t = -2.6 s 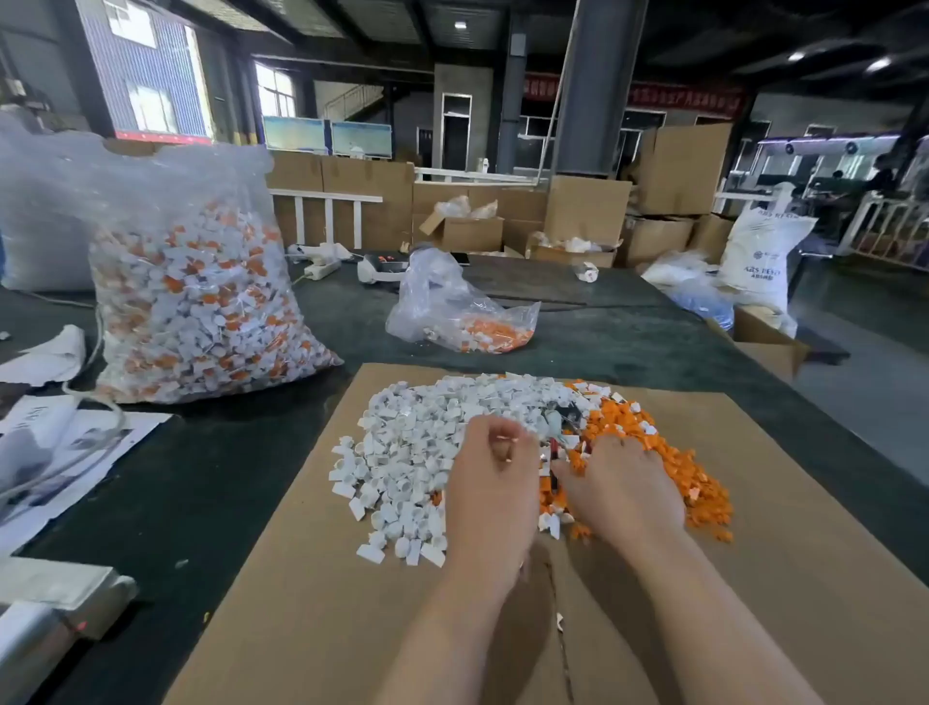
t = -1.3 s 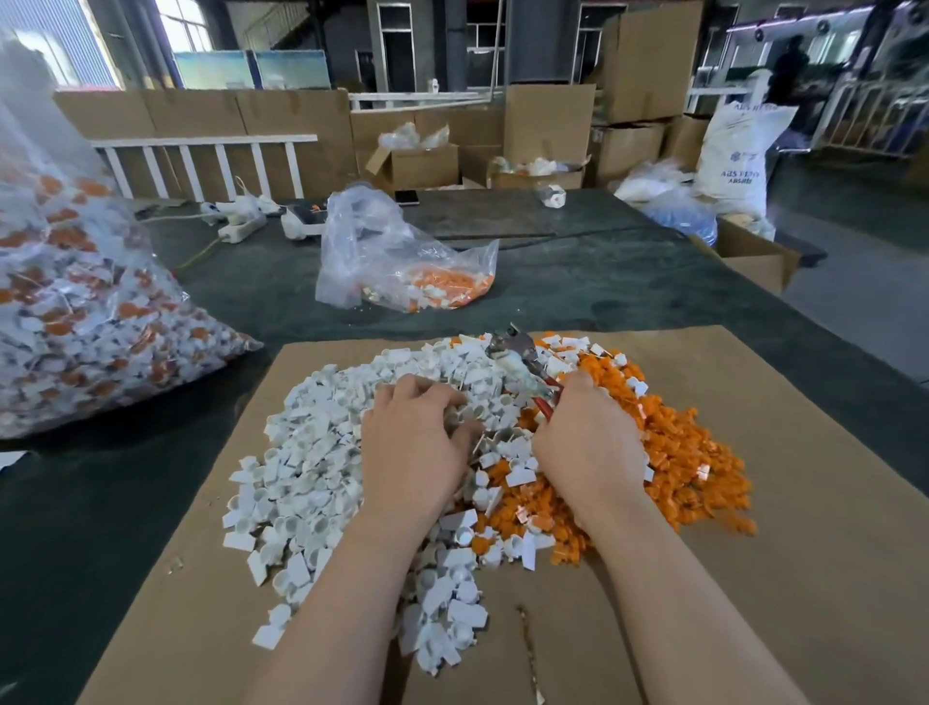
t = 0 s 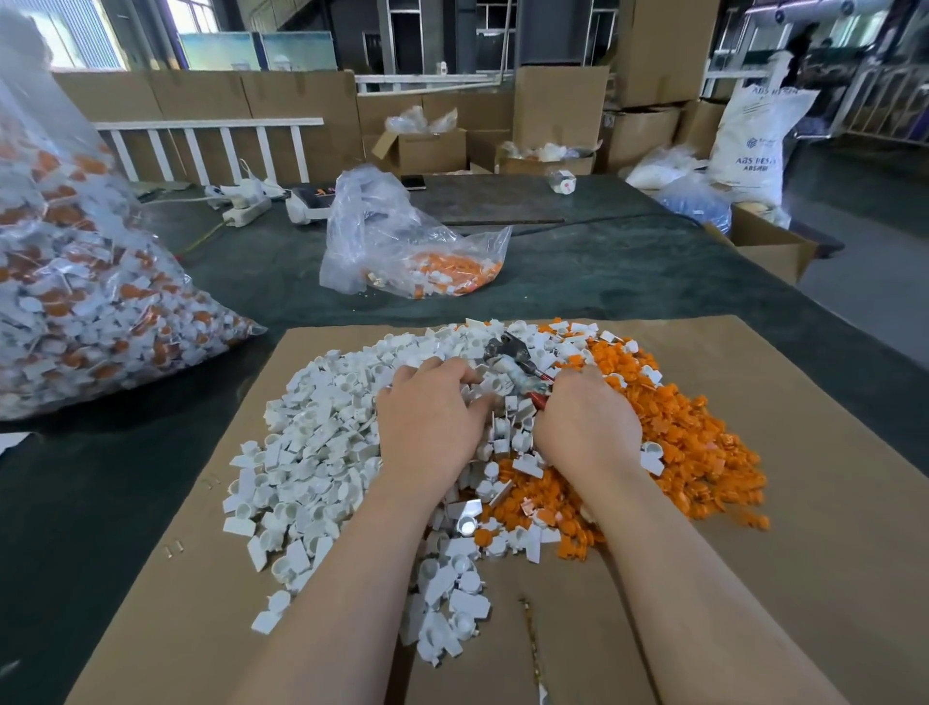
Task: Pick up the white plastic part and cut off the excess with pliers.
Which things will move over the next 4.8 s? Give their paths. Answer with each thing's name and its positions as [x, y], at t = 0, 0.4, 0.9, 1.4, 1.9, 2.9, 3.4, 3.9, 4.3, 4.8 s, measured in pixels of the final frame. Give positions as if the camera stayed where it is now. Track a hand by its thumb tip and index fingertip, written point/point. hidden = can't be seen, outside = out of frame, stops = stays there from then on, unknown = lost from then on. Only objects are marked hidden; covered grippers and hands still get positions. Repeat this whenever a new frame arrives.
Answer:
red-handled pliers: [520, 372] [523, 367] [534, 332] [551, 315] [585, 300] [536, 317] [526, 321] [519, 331] [510, 363] [506, 371]
white plastic part: hidden [476, 392] [489, 377] [484, 370] [495, 362] [502, 358] [500, 358] [459, 348] [445, 339] [444, 337]
orange plastic cap: hidden hidden hidden hidden [534, 348] [517, 354] [514, 356] [472, 345] [458, 337] [455, 334]
left hand: [496, 383]/[474, 377] [501, 383]/[478, 385] [502, 369]/[489, 374] [492, 371]/[483, 362] [506, 364]/[497, 343] [513, 363]/[501, 352] [514, 359]/[501, 351] [467, 349]/[462, 345] [449, 340]/[446, 334] [446, 340]/[448, 332]
right hand: [558, 407]/[557, 395] [559, 402]/[566, 383] [542, 371]/[547, 372] [543, 352]/[545, 344] [541, 343]/[540, 342] [518, 361]/[529, 353] [516, 367]/[524, 347] [509, 386]/[511, 378] [513, 417]/[534, 409] [522, 418]/[505, 407]

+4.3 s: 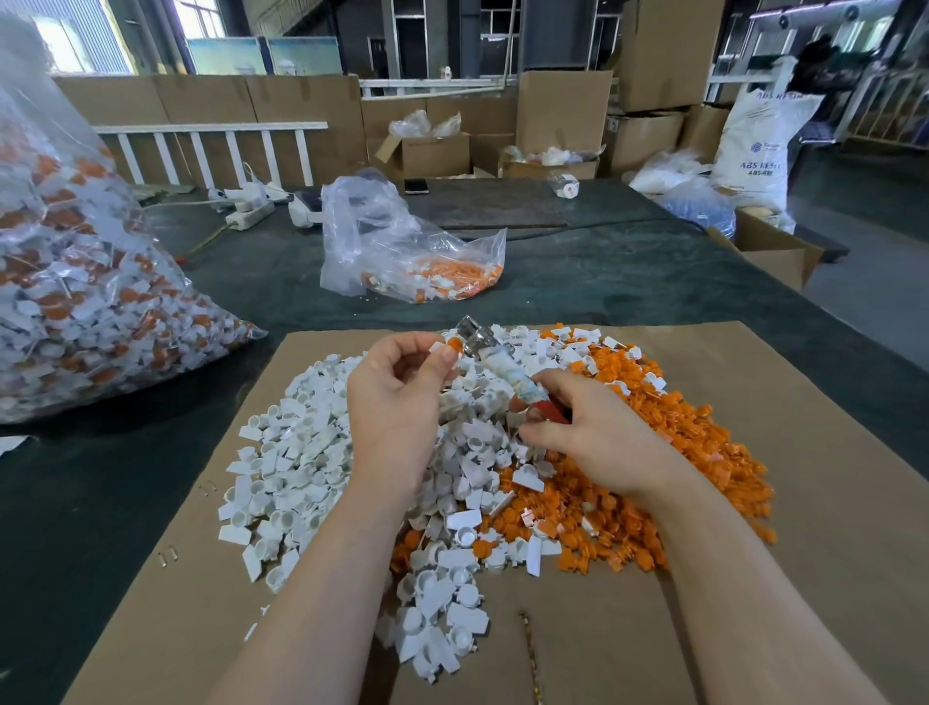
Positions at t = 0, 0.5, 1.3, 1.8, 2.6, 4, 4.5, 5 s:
red-handled pliers: [508, 371] [505, 378] [530, 351] [541, 360] [528, 393] [530, 402] [535, 389] [527, 417]
white plastic part: [441, 347] [440, 345] [211, 405] [201, 423] [183, 453] stops
orange plastic cap: [454, 345] [451, 342] [220, 403] [205, 419] [179, 445] stops
left hand: [446, 346]/[444, 340] [444, 346]/[446, 339] [207, 403]/[208, 399] [232, 399]/[218, 380] [459, 389]/[455, 374] [446, 381]/[455, 378] stops
right hand: [511, 426]/[533, 418] [520, 426]/[504, 415] [544, 394]/[548, 398] [565, 397]/[565, 403] [561, 423]/[569, 408] [573, 430]/[576, 433] [570, 421]/[578, 426] [546, 448]/[570, 450]

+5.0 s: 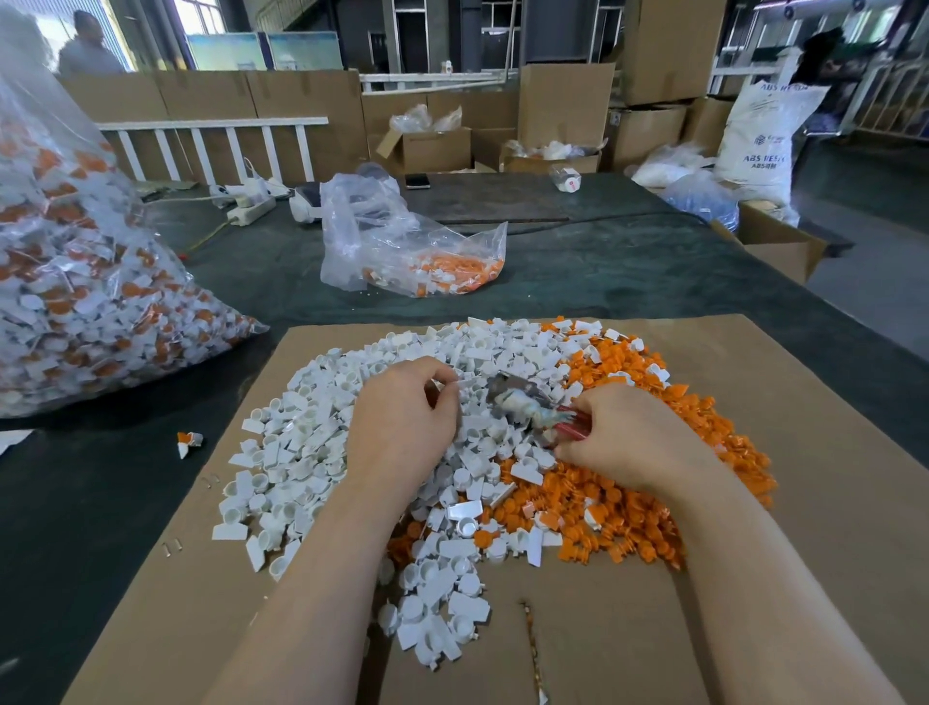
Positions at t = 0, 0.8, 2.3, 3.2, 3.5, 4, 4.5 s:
red-handled pliers: [528, 408] [551, 377] [544, 321] [533, 319] [531, 320] [526, 318] [519, 320]
white plastic part: hidden hidden [474, 363] [500, 356] [502, 353] [500, 358] [470, 349]
orange plastic cap: hidden hidden [519, 372] [515, 354] [515, 357] [515, 358] [484, 349]
left hand: [450, 377]/[456, 376] [452, 378]/[456, 380] [479, 362]/[484, 348] [507, 361]/[499, 348] [508, 362]/[507, 346] [505, 369]/[507, 351] [480, 351]/[473, 345]
right hand: [548, 439]/[571, 441] [571, 405]/[588, 413] [528, 365]/[529, 376] [520, 360]/[534, 351] [515, 360]/[530, 353] [512, 358]/[520, 351] [505, 376]/[501, 366]

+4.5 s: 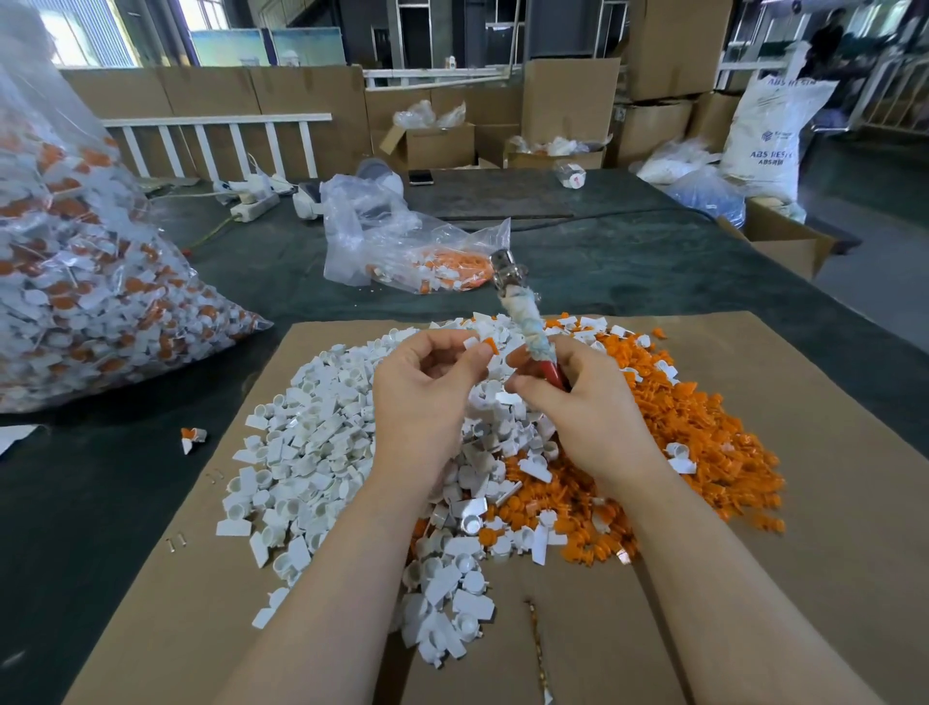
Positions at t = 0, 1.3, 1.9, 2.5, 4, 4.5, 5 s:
red-handled pliers: [524, 315] [517, 320] [506, 362] [502, 364] [538, 410] [553, 357] [543, 318]
white plastic part: [475, 345] [493, 353] [437, 326] [439, 329] [209, 419] stops
orange plastic cap: [489, 345] [510, 358] [451, 322] [452, 329] [199, 415] stops
left hand: [485, 347]/[478, 341] [501, 354]/[497, 350] [444, 330]/[441, 321] [448, 334]/[450, 325] [478, 386]/[476, 389] [499, 410]/[488, 411] [511, 371]/[502, 369]
right hand: [510, 372]/[506, 362] [507, 362]/[514, 349] [498, 418]/[514, 412] [525, 421]/[509, 426] [561, 444]/[576, 443] [556, 390]/[575, 403] [529, 368]/[532, 353]

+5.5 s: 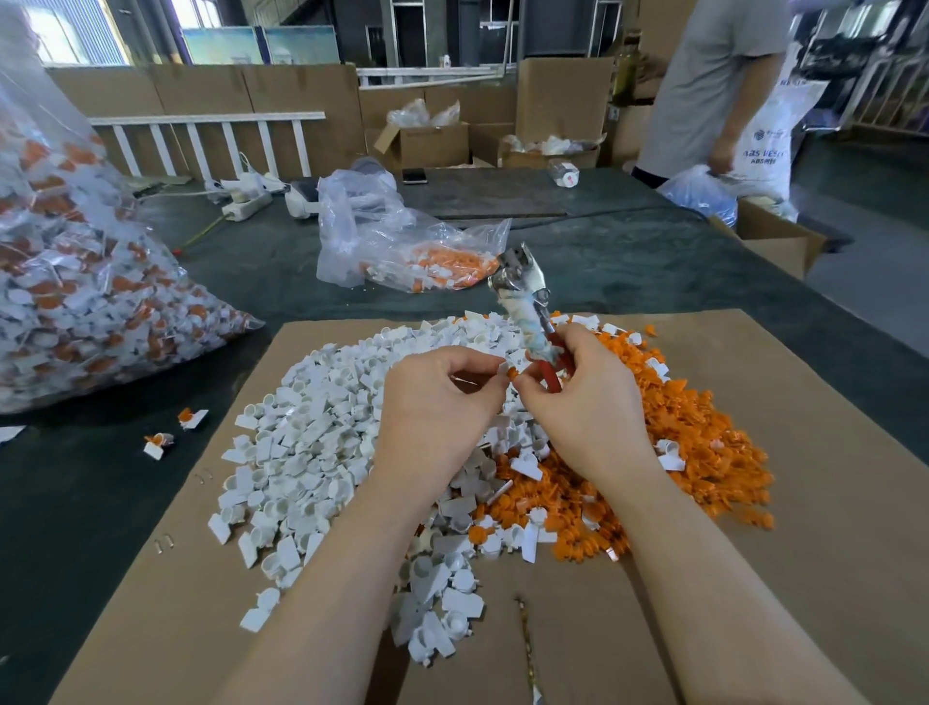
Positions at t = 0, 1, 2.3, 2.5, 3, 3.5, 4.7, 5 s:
red-handled pliers: [527, 315] [535, 302] [516, 318] [517, 315] [515, 319] [509, 363] [527, 336] [533, 336]
white plastic part: [504, 366] [495, 357] [477, 350] [491, 356] [477, 351] [438, 330] [215, 350] [199, 398]
orange plastic cap: [512, 372] [512, 360] [491, 353] [509, 359] [492, 356] [452, 328] [246, 392] [213, 402]
left hand: [506, 367]/[515, 366] [500, 356]/[501, 354] [485, 350]/[478, 349] [494, 358]/[488, 353] [483, 351]/[479, 351] [446, 334]/[446, 328] [228, 348]/[217, 347] [191, 411]/[185, 389]
right hand: [519, 367]/[534, 340] [515, 358]/[531, 329] [501, 364]/[505, 368] [504, 360]/[507, 348] [501, 369]/[504, 367] [500, 418]/[507, 407] [532, 385]/[539, 390] [539, 380]/[553, 391]

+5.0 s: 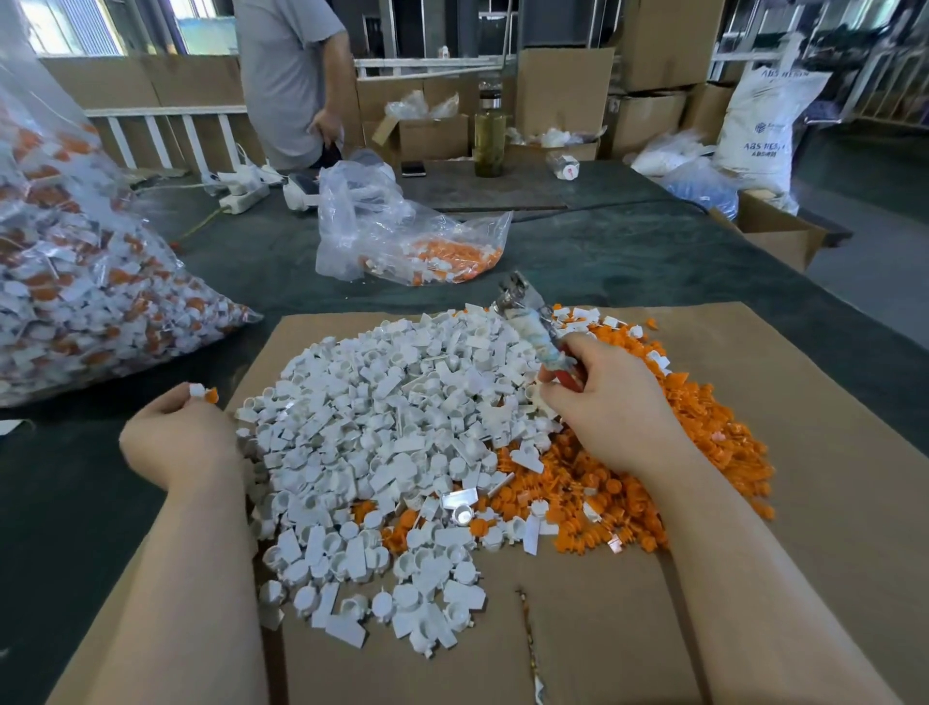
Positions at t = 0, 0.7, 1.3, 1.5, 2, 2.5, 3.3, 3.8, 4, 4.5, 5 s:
red-handled pliers: [534, 329] [525, 395] [527, 396] [525, 398] [567, 308] [547, 297] [539, 296] [535, 295] [530, 296] [541, 295] [522, 348]
white plastic part: [197, 391] [205, 416] stops
orange plastic cap: [212, 395] [196, 424] stops
white plastic part: hidden hidden [487, 395] [478, 377] [489, 361] [495, 349] [505, 346] [509, 346] [495, 344] [487, 339] [452, 319]
orange plastic cap: hidden hidden hidden hidden [547, 361] [523, 348] [516, 350] [516, 348] [512, 349] [500, 342] [468, 319]
left hand: [190, 404]/[184, 382] [513, 414]/[486, 397] [492, 394]/[488, 397] [483, 375]/[479, 376] [491, 368]/[495, 348] [497, 345]/[488, 351] [511, 347]/[514, 338] [510, 352]/[517, 344] [501, 346]/[499, 343] [493, 339]/[486, 342] [461, 324]/[458, 327]
right hand: [541, 373]/[555, 383] [535, 427]/[564, 433] [565, 422]/[571, 423] [570, 421]/[569, 421] [554, 360]/[548, 357] [528, 348]/[525, 339] [522, 350]/[537, 334] [521, 346]/[532, 331] [518, 345]/[525, 320] [519, 347]/[522, 332] [521, 417]/[518, 401]

